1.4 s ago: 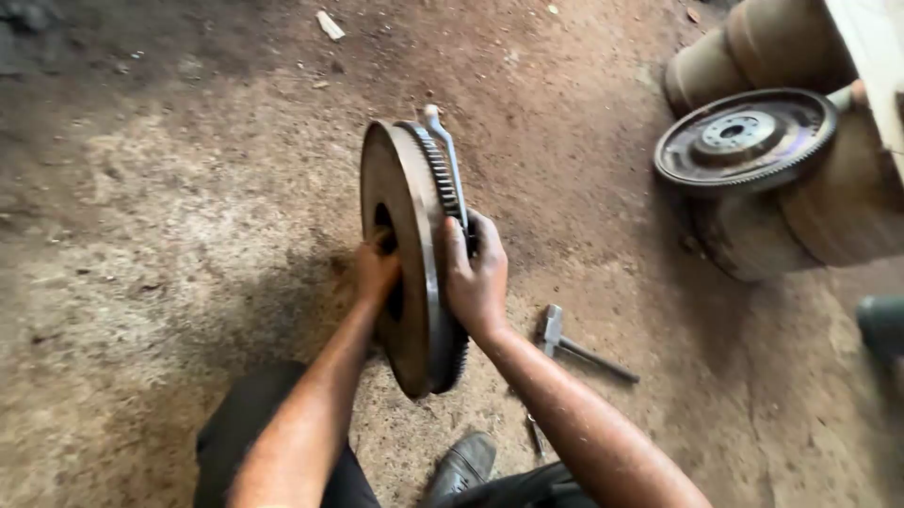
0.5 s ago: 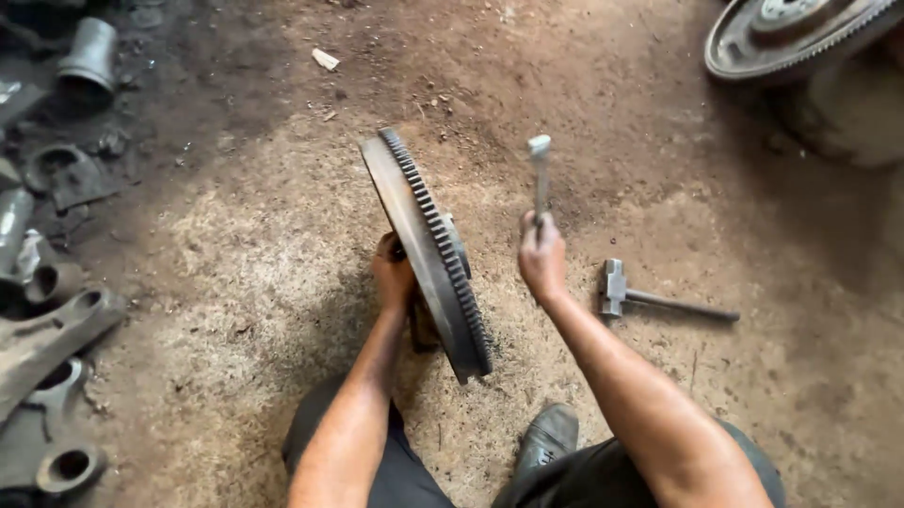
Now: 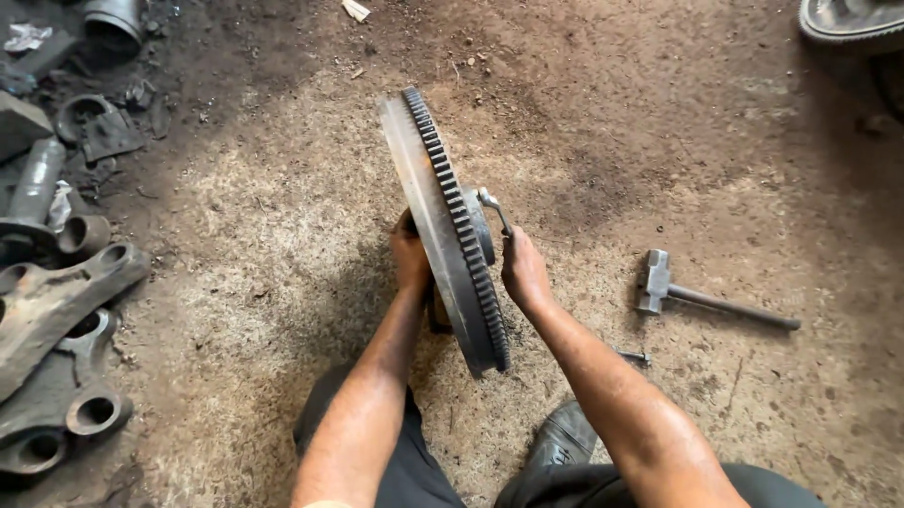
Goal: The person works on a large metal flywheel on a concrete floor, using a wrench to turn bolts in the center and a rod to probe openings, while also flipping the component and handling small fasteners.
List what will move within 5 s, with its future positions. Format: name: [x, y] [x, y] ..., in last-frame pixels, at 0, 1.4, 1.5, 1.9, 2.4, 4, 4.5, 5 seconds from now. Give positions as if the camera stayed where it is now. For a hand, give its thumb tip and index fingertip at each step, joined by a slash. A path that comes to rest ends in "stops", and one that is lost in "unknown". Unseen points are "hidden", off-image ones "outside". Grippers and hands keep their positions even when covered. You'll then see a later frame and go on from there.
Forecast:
large toothed metal flywheel: [445, 233] [445, 231] [446, 232] [444, 232] [441, 235] hidden [464, 268] [434, 264]
silver offset ring wrench: [504, 226] [511, 261] [512, 264] [511, 268] [501, 260] [554, 231] [523, 244] [593, 283]
left hand: [435, 218]/[429, 205] [447, 230]/[430, 210] [448, 232]/[431, 211] [446, 235]/[428, 215] [443, 240]/[426, 218] unknown
right hand: [507, 244]/[508, 231] [506, 278]/[514, 286] [505, 280]/[514, 290] [504, 282]/[514, 303] [502, 273]/[507, 305] [557, 247]/[558, 274] [530, 256]/[538, 280] [607, 340]/[587, 357]

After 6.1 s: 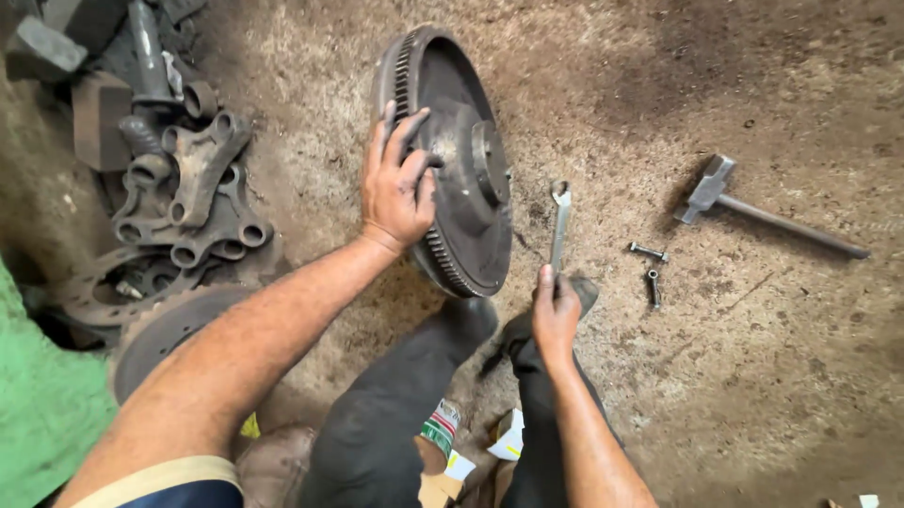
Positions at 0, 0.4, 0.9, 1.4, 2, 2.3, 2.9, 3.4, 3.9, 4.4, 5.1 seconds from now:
large toothed metal flywheel: [449, 162] [442, 150] [436, 135] [426, 116] [428, 112] [425, 115] [435, 120] [432, 130] [428, 126] [426, 124] [407, 113]
silver offset ring wrench: [558, 251] [585, 263] [560, 224] [540, 200] [538, 202] [533, 203] [535, 205] [536, 211] [535, 210] [537, 205] [531, 195]
left hand: [425, 176]/[426, 172] [437, 177]/[434, 170] [455, 177]/[448, 132] [443, 159]/[402, 102] [441, 151]/[402, 106] [441, 153]/[402, 111] [450, 165]/[423, 130] [453, 174]/[422, 134] [453, 172]/[421, 135] [460, 177]/[427, 136] [445, 158]/[417, 121]
right hand: [546, 271]/[538, 291] [573, 285]/[565, 302] [548, 241]/[549, 266] [542, 222]/[544, 214] [535, 239]/[545, 202] [530, 241]/[542, 208] [537, 219]/[531, 250] [533, 224]/[534, 252] [534, 226]/[539, 252] [538, 226]/[535, 259] [535, 212]/[540, 248]

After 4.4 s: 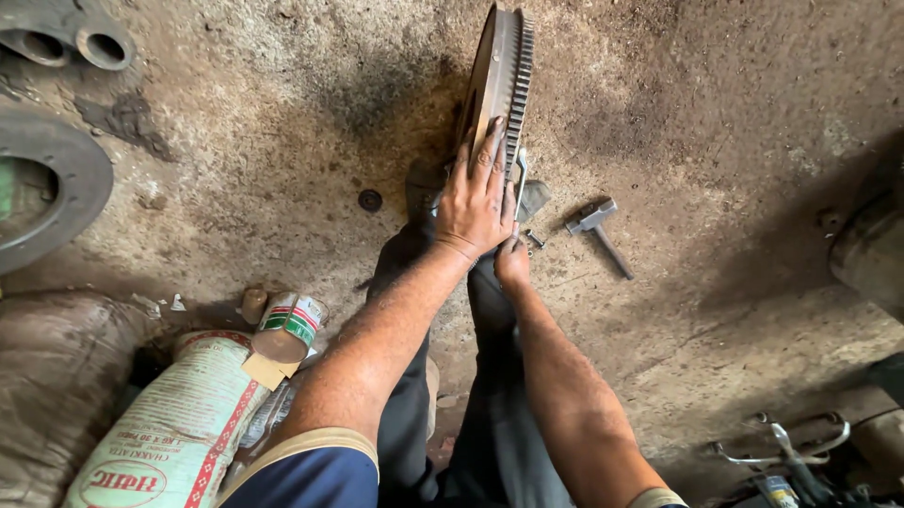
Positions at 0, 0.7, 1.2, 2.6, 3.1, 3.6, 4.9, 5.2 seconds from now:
large toothed metal flywheel: [499, 116] [494, 101] [498, 122] [469, 137] [476, 137] [487, 127] [485, 133] [485, 136]
silver offset ring wrench: [518, 202] [514, 189] [560, 216] [589, 98] [596, 89] [609, 62] [589, 50] [593, 30]
long dark-handled ring wrench: hidden hidden hidden [499, 148] [456, 135] [448, 176] [444, 202] [437, 202]
left hand: [509, 186]/[497, 132] [513, 169]/[502, 117] [509, 172]/[498, 115] [483, 163]/[487, 149] [455, 149]/[455, 145] [459, 177]/[459, 177] [461, 183]/[470, 169] [452, 189]/[467, 157]
right hand: [515, 224]/[497, 249] [516, 210]/[502, 239] [540, 231]/[528, 253] [533, 119]/[549, 122] [542, 108]/[556, 121] [554, 71]/[583, 69] [536, 53]/[578, 48] [544, 56]/[569, 69]

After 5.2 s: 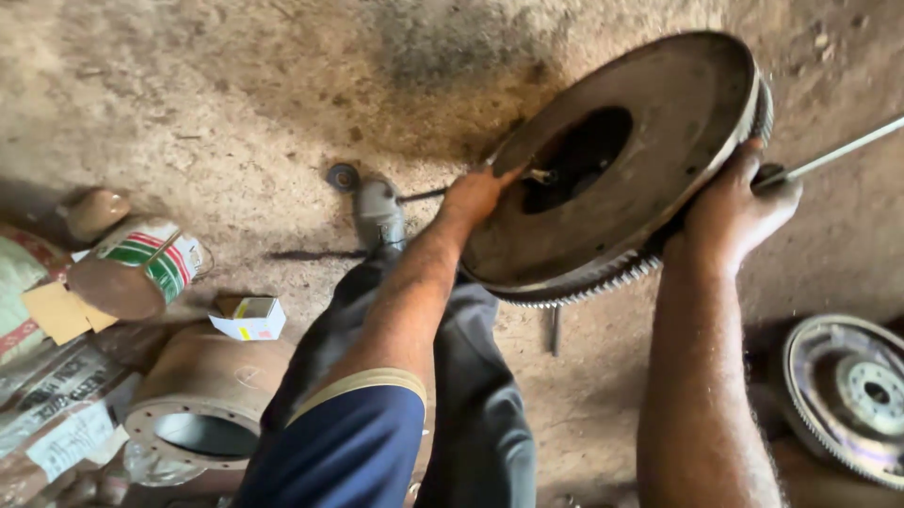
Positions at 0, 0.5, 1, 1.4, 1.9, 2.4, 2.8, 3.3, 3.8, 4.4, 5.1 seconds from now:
large toothed metal flywheel: [616, 169] [625, 161] [620, 161] [620, 153] [623, 154] [625, 148] [629, 147] [634, 144] [638, 149] [624, 148] [601, 171]
silver offset ring wrench: [826, 157] [821, 176] [822, 175] [823, 165] [823, 167] [816, 169] [810, 174] [808, 174] [803, 171] [795, 163] [780, 144]
long dark-handled ring wrench: [469, 188] [479, 170] [472, 176] [463, 175] [422, 180] [459, 163] [467, 159] [469, 157] [473, 160] [467, 162] hidden
left hand: [494, 184]/[528, 163] [500, 172]/[538, 154] [504, 172]/[534, 148] [505, 160]/[555, 153] [511, 160]/[556, 158] [549, 169]/[552, 157] [549, 168]/[562, 152] [547, 163]/[559, 152] [554, 170]/[562, 152] [548, 160]/[548, 163] [534, 165]/[547, 157]
right hand: [759, 145]/[758, 169] [771, 154]/[793, 172] [765, 153]/[782, 174] [768, 145]/[800, 169] [766, 148]/[800, 174] [761, 147]/[798, 170] [763, 149]/[789, 167] [763, 143]/[782, 162] [773, 158]/[813, 157] [757, 146]/[769, 156] [740, 127]/[759, 134]

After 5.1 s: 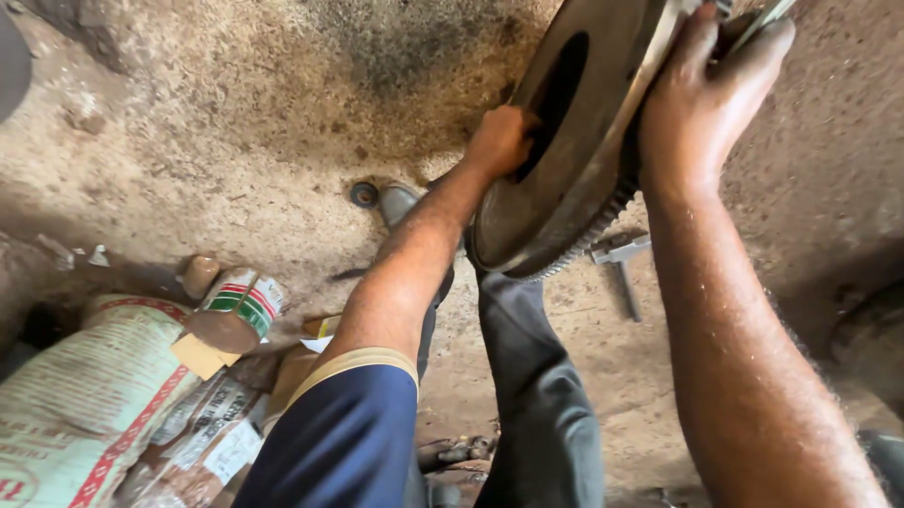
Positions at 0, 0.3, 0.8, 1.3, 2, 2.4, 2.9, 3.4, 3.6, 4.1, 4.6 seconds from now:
large toothed metal flywheel: [586, 124] [560, 131] [568, 127] [595, 114] [674, 76] [713, 68] [706, 64] [686, 73] [688, 76] [782, 59] [715, 47]
silver offset ring wrench: [766, 20] [733, 29] [706, 27] [747, 21] [619, 212] [568, 208] [562, 203] [559, 198] [556, 202] [569, 184] [572, 187]
left hand: [527, 140]/[539, 128] [519, 140]/[529, 131] [527, 140]/[532, 132] [535, 98]/[534, 81] [673, 133]/[689, 52] [696, 129]/[727, 34] [694, 132]/[724, 38] [696, 126]/[708, 85] [692, 128]/[711, 77] [748, 149]/[765, 50] [684, 136]/[693, 62]
right hand: [705, 20]/[737, 18] [674, 38]/[718, 27] [657, 27]/[714, 21] [674, 45]/[709, 50] [603, 230]/[595, 239] [556, 237]/[561, 239] [561, 236]/[562, 226] [559, 237]/[561, 220] [549, 248]/[559, 223] [579, 204]/[550, 223] [576, 205]/[551, 225]

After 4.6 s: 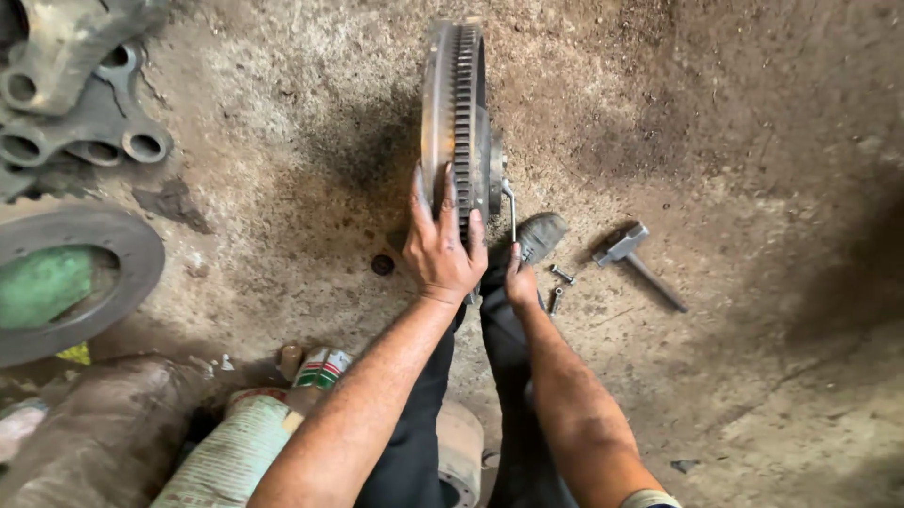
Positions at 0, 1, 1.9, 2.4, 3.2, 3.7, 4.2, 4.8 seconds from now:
large toothed metal flywheel: [459, 148] [405, 168] [418, 165] [416, 160] [376, 179] [445, 156] [439, 160] [435, 157]
silver offset ring wrench: [513, 229] hidden hidden hidden [557, 88] [506, 58] [498, 88] [494, 102]
left hand: [473, 209]/[445, 165] [481, 219]/[445, 174] [495, 218]/[460, 173] [483, 211]/[445, 167] [443, 210]/[407, 172] [383, 203]/[395, 190] [442, 209]/[436, 193] [442, 207]/[446, 198]
right hand: [516, 245]/[510, 265] [525, 248]/[526, 258] [539, 237]/[544, 232] [539, 250]/[542, 247] [526, 107]/[539, 113] [485, 101]/[506, 90] [475, 105]/[489, 101] [472, 115]/[488, 105]

